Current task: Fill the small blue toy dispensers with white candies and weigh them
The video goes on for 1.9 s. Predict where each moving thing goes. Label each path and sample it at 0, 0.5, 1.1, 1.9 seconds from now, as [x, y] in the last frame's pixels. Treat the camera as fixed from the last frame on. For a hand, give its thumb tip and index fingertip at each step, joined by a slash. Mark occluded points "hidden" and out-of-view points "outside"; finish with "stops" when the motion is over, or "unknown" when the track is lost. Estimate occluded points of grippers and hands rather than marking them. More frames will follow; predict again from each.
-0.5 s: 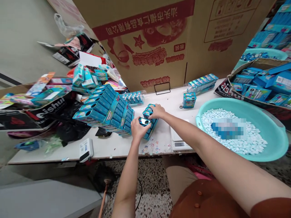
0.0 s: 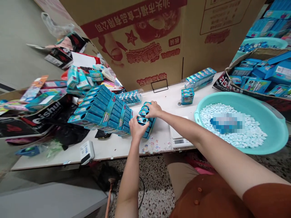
small bunch of blue toy dispensers: [142, 122] [143, 122] [139, 121] [137, 125]
left hand: [147, 122]/[138, 116] [148, 122]/[138, 115] [142, 119]/[134, 113] [136, 125]/[123, 117]
right hand: [146, 117]/[145, 106] [148, 115]/[149, 104] [148, 111]/[150, 102] [149, 123]/[148, 108]

